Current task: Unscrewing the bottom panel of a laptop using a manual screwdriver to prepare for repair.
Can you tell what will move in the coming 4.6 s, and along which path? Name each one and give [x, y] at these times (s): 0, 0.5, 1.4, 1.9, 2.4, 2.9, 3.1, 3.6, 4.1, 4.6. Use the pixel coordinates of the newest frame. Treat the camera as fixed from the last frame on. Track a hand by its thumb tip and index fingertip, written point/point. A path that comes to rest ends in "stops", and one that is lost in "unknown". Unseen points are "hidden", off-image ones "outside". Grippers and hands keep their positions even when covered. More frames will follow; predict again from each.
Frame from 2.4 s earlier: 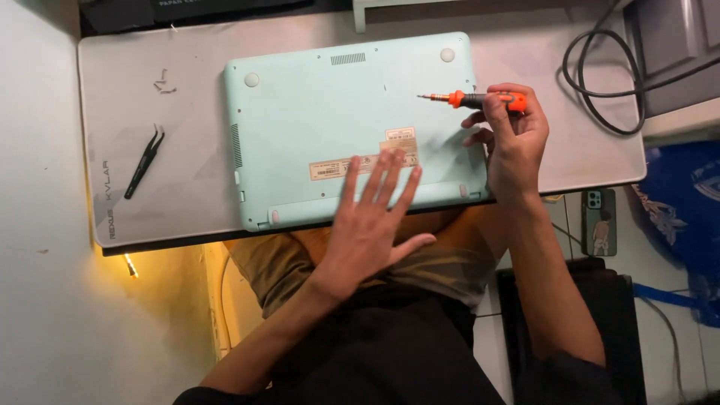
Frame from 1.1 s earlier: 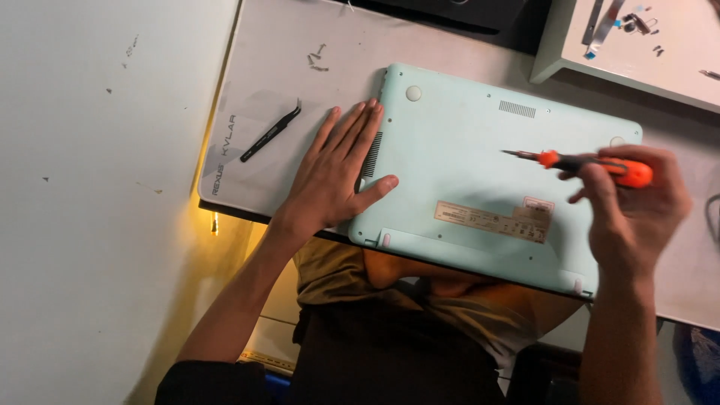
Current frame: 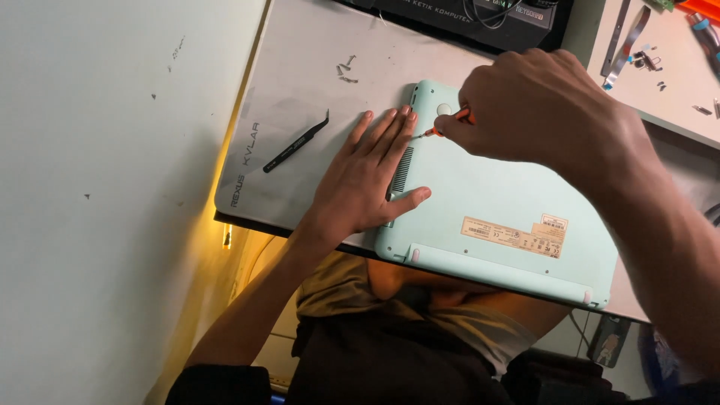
orange and black screwdriver: [452, 123] [432, 119] [448, 111] [452, 108] [443, 112] [449, 97] [448, 103] [448, 105] stops
left hand: [426, 189]/[408, 114] [423, 152]/[428, 115] [431, 144]/[427, 137] [412, 124]/[436, 121] [413, 125]/[417, 125] [414, 121]/[431, 117] [415, 123]/[434, 116] [418, 121]/[435, 120] [410, 121]/[436, 116] [410, 123]/[431, 116]
right hand: [446, 113]/[492, 119] [442, 114]/[472, 112] [441, 97]/[484, 100] [460, 114]/[462, 93] [425, 85]/[473, 93] [440, 106]/[444, 83] [434, 78]/[473, 76] [449, 117]/[458, 97] [437, 81]/[465, 83] [449, 125]/[431, 89]

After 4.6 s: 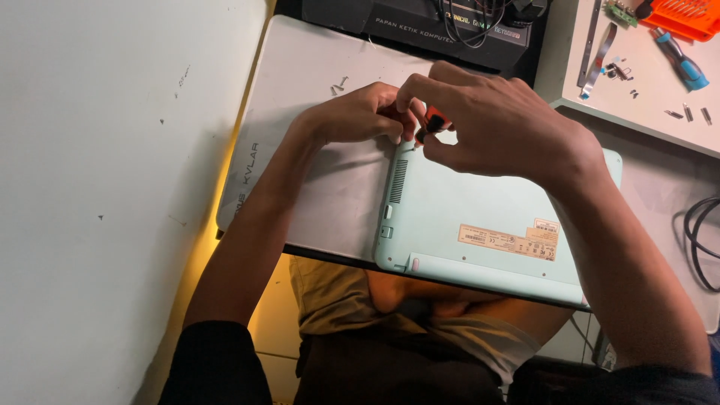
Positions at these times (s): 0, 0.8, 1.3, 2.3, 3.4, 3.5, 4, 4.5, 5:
left hand: [398, 138]/[417, 130] [396, 139]/[407, 140] [395, 137]/[419, 132] [392, 137]/[421, 134] [403, 128]/[418, 136] [401, 134]/[416, 139] [401, 136]/[406, 141] [400, 138]/[413, 139] [397, 138]/[417, 139]
right hand: [434, 137]/[415, 105] [404, 104]/[440, 93] [438, 130]/[435, 107] [431, 135]/[437, 106] [424, 114]/[436, 98] [433, 128]/[438, 105] [424, 116]/[433, 98] [429, 98]/[456, 100] [421, 134]/[450, 107]

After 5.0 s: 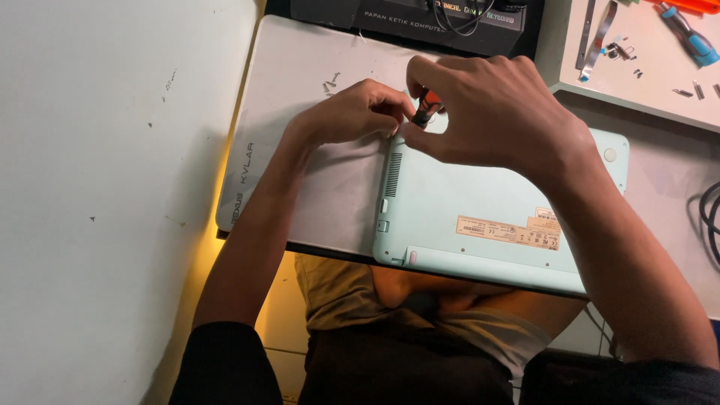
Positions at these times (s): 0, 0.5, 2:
orange and black screwdriver: [426, 108] [430, 107] [576, 138]
left hand: [391, 132]/[411, 131] [391, 129]/[412, 128] [342, 77]/[334, 80]
right hand: [411, 125]/[439, 95] [427, 110]/[419, 91] [577, 129]/[590, 120]

